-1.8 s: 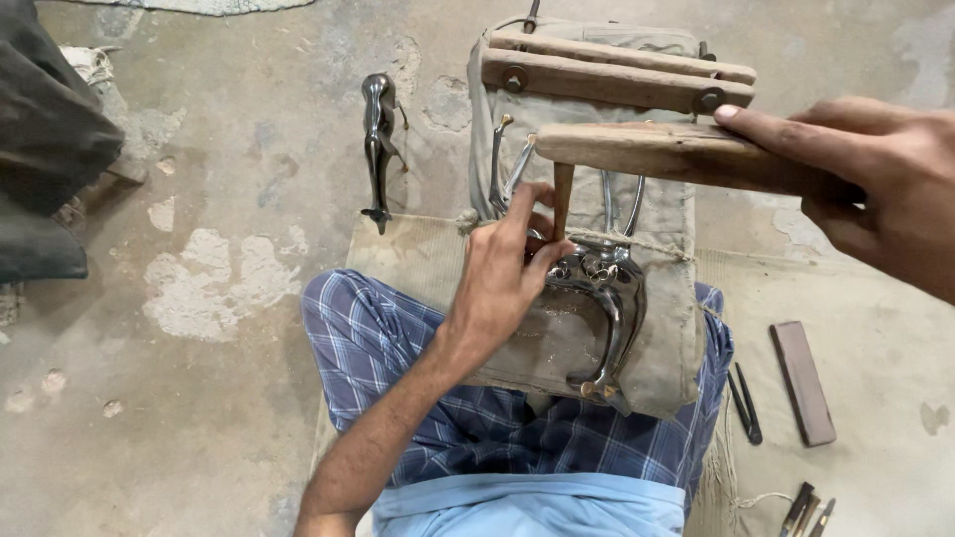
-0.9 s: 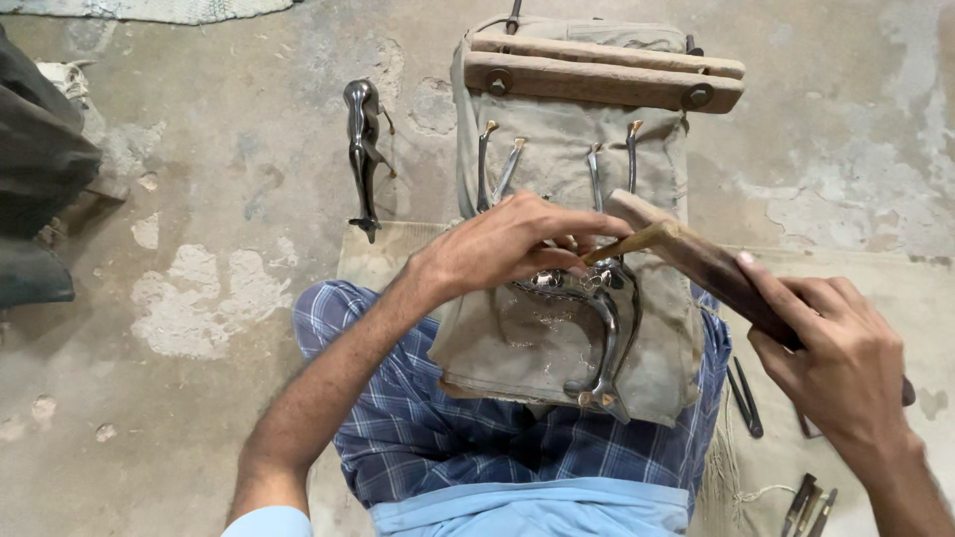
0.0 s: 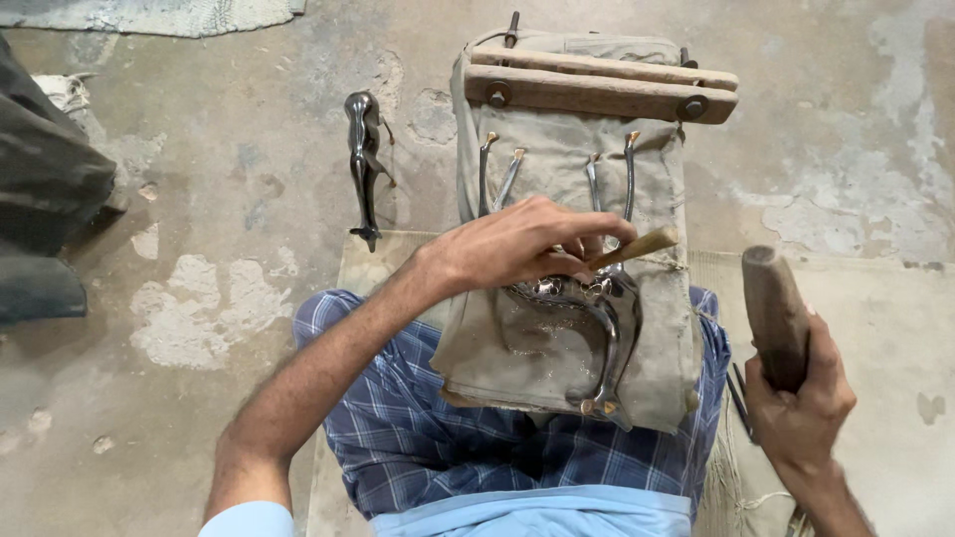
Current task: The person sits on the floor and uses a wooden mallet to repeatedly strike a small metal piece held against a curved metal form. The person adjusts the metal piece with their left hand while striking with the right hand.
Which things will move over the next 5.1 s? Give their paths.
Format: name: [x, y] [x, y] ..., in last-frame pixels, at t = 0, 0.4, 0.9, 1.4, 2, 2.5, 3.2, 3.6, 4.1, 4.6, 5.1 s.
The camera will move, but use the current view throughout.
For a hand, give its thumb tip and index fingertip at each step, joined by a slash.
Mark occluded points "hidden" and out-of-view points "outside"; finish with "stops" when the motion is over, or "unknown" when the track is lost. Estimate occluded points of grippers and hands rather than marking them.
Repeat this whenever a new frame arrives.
flat wooden mallet stick: [782, 336] [727, 331] [799, 363] [838, 347] [817, 248] [771, 226] [722, 160] [723, 120] [704, 59] [713, 88] [732, 112]
small brown chisel: [630, 251] [628, 277] [626, 290] [631, 289] [615, 236] [609, 219] [558, 195] [546, 193] [541, 191] [558, 199] [570, 196]
left hand: [589, 272]/[638, 239] [583, 281]/[640, 261] [581, 287]/[638, 278] [585, 264]/[650, 268] [574, 267]/[622, 220] [576, 256]/[613, 207] [562, 237]/[550, 184] [562, 231]/[543, 189] [562, 229]/[540, 190] [572, 239]/[555, 186] [576, 239]/[563, 186]
right hand: [763, 351]/[815, 319] [734, 368]/[741, 296] [774, 359]/[837, 325] [769, 333]/[797, 310] [771, 304]/[836, 232] [788, 265]/[801, 189] [783, 197]/[724, 132] [778, 163]/[729, 89] [748, 99]/[702, 10] [770, 127]/[713, 42] [779, 170]/[751, 82]

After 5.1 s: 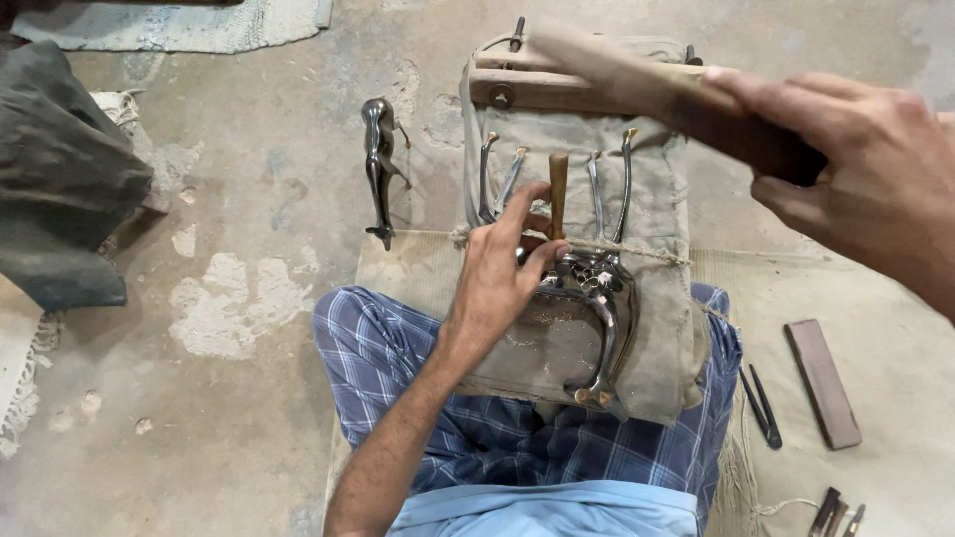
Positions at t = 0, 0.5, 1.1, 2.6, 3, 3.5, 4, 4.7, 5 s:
flat wooden mallet stick: [716, 116] [715, 163] [763, 235] [766, 410] [854, 374] [788, 236] [764, 264] [763, 282] [765, 287]
small brown chisel: [558, 201] [569, 210] [552, 239] [594, 325] [570, 205] [593, 217] [598, 222] [606, 228] [596, 224]
left hand: [565, 243]/[552, 192] [569, 251]/[566, 200] [555, 259]/[563, 218] [548, 289]/[608, 302] [555, 246]/[572, 189] [566, 255]/[594, 200] [567, 260]/[600, 208] stops
right hand: [767, 173]/[732, 86] [777, 213]/[724, 138] [805, 285]/[797, 202] [745, 373]/[767, 397] [770, 347]/[843, 317] [755, 300]/[804, 236] [778, 312]/[779, 236] [770, 328]/[778, 250] [764, 329]/[763, 257]

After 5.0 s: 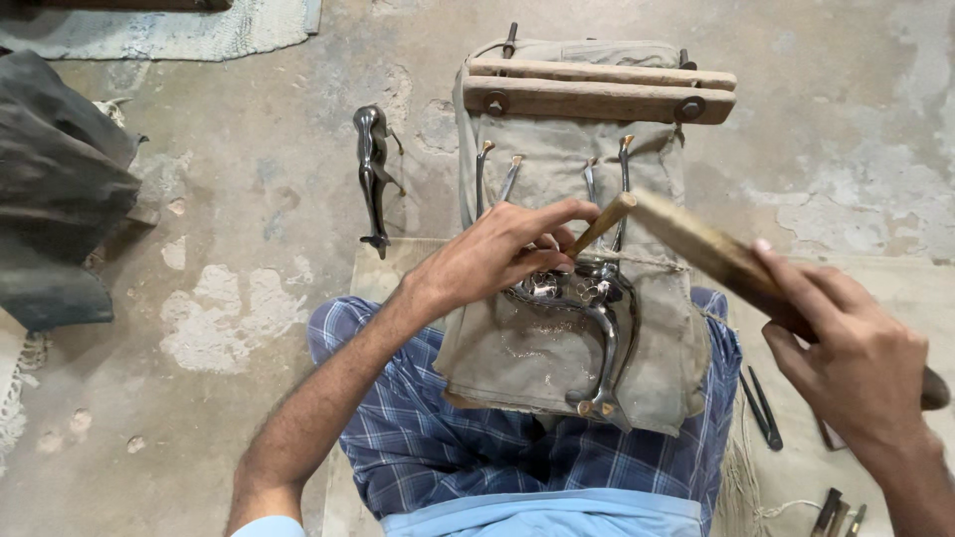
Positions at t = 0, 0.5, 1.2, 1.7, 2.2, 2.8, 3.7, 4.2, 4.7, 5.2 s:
flat wooden mallet stick: [768, 288] [776, 270] [741, 268] [768, 215] [750, 237] [736, 291] [721, 316] [729, 303] [770, 230] [724, 208]
small brown chisel: [597, 228] [590, 227] [572, 211] [570, 208] [581, 218] [589, 227] [594, 239] [567, 211] [574, 219] [547, 209]
left hand: [567, 264]/[599, 216] [563, 258]/[596, 207] [553, 248]/[567, 205] [552, 249]/[562, 197] [558, 252]/[581, 203] [565, 257]/[590, 211] [550, 253]/[566, 243] [552, 253]/[570, 202] [548, 261]/[576, 206] [536, 253]/[547, 203]
right hand: [768, 331]/[766, 258] [796, 314]/[799, 238] [730, 318]/[756, 240] [750, 279]/[786, 196] [742, 297]/[770, 216] [727, 339]/[750, 254] [710, 372]/[729, 292] [727, 356]/[740, 276] [767, 295]/[790, 206] [762, 269]/[733, 181]

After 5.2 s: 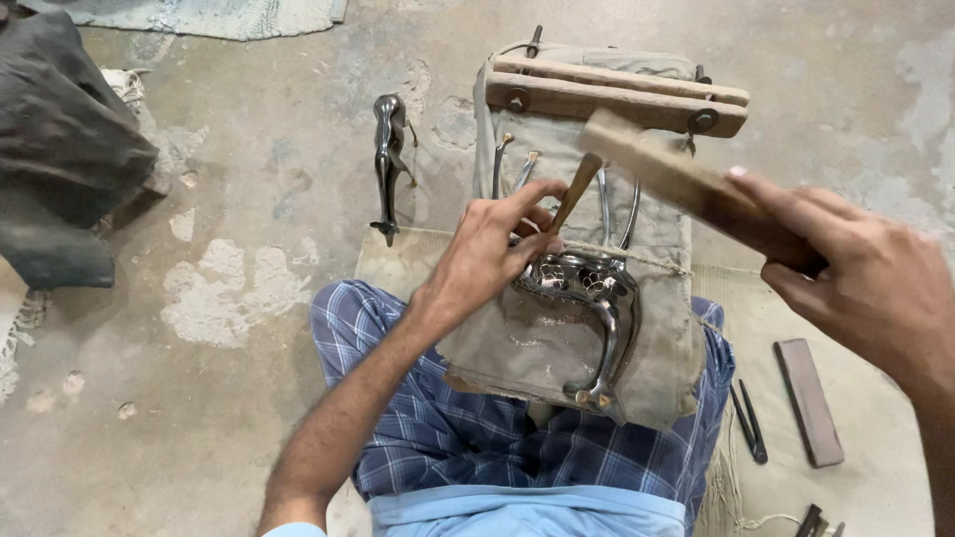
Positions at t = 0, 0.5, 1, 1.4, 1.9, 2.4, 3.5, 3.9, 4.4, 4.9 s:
flat wooden mallet stick: [739, 213] [736, 134] [676, 146] [655, 167] [664, 233] [682, 254] [733, 223] [780, 197] [787, 264] [742, 308]
small brown chisel: [570, 200] [552, 204] [529, 211] [531, 220] [520, 260] [522, 260] [574, 207] [584, 214] [599, 229] [590, 215]
left hand: [555, 241]/[571, 194] [553, 244]/[549, 189] [542, 243]/[527, 198] [543, 251]/[528, 206] [541, 266]/[528, 241] [537, 266]/[521, 249] [557, 248]/[569, 194] [558, 255]/[583, 195] [569, 266]/[602, 215] [561, 249]/[593, 199]
right hand: [771, 274]/[751, 187] [783, 211]/[767, 101] [740, 217]/[714, 111] [750, 213]/[687, 127] [752, 254]/[676, 191] [762, 288]/[686, 234] [764, 279]/[753, 191] [754, 265]/[788, 173] [738, 313]/[774, 261] [733, 348]/[760, 279]

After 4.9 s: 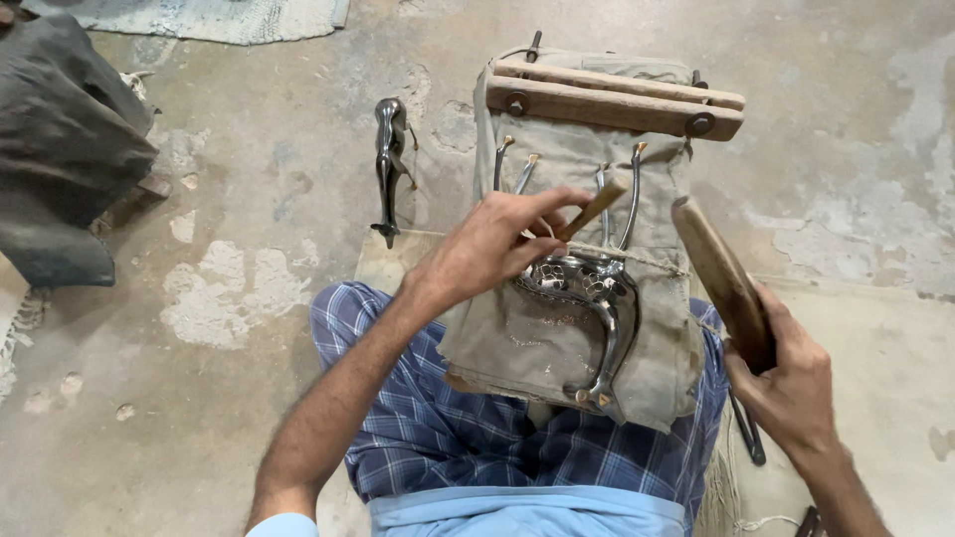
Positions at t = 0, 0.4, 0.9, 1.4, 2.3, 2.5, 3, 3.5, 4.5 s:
flat wooden mallet stick: [737, 306] [724, 300] [781, 237] [788, 211] [705, 181] [692, 158] [621, 173] [708, 160] [721, 203]
small brown chisel: [589, 213] [588, 217] [591, 218] [581, 207] [546, 207] [526, 208] [495, 227] [551, 200] [563, 209]
left hand: [561, 247]/[592, 198] [559, 253]/[594, 199] [558, 249]/[592, 200] [554, 246]/[579, 190] [544, 250]/[543, 194] [542, 242]/[525, 194] [527, 250]/[490, 213] [544, 244]/[544, 188] [550, 250]/[562, 195]
right hand: [729, 345]/[755, 277] [723, 348]/[739, 277] [767, 287]/[785, 212] [766, 266]/[801, 184] [769, 227]/[714, 148] [751, 206]/[705, 121] [690, 201]/[621, 131] [753, 226]/[740, 122] [777, 251]/[735, 164]

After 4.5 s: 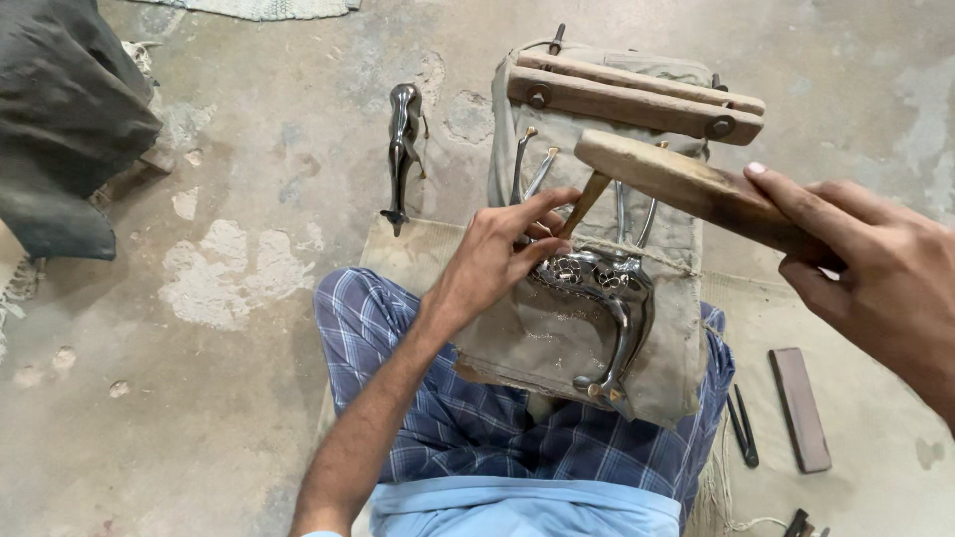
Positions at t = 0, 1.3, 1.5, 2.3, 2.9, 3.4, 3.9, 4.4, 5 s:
flat wooden mallet stick: [739, 209] [685, 166] [671, 166] [651, 220] [676, 249] [753, 240] [728, 163] [709, 160] [703, 207]
small brown chisel: [582, 207] [538, 218] [535, 214] [527, 247] [520, 262] [558, 206] [554, 212] [548, 208] [545, 229]
left hand: [567, 247]/[583, 193] [550, 252]/[538, 208] [549, 252]/[532, 206] [541, 261]/[526, 229] [538, 265]/[514, 242] [558, 246]/[557, 193] [556, 246]/[554, 198] [553, 245]/[543, 195] [549, 249]/[542, 205]
right hand: [790, 258]/[756, 172] [753, 226]/[725, 129] [751, 212]/[705, 129] [728, 260]/[676, 171] [740, 275]/[663, 224] [755, 257]/[710, 200] [782, 229]/[766, 132] [777, 229]/[755, 136] [778, 245]/[724, 173]

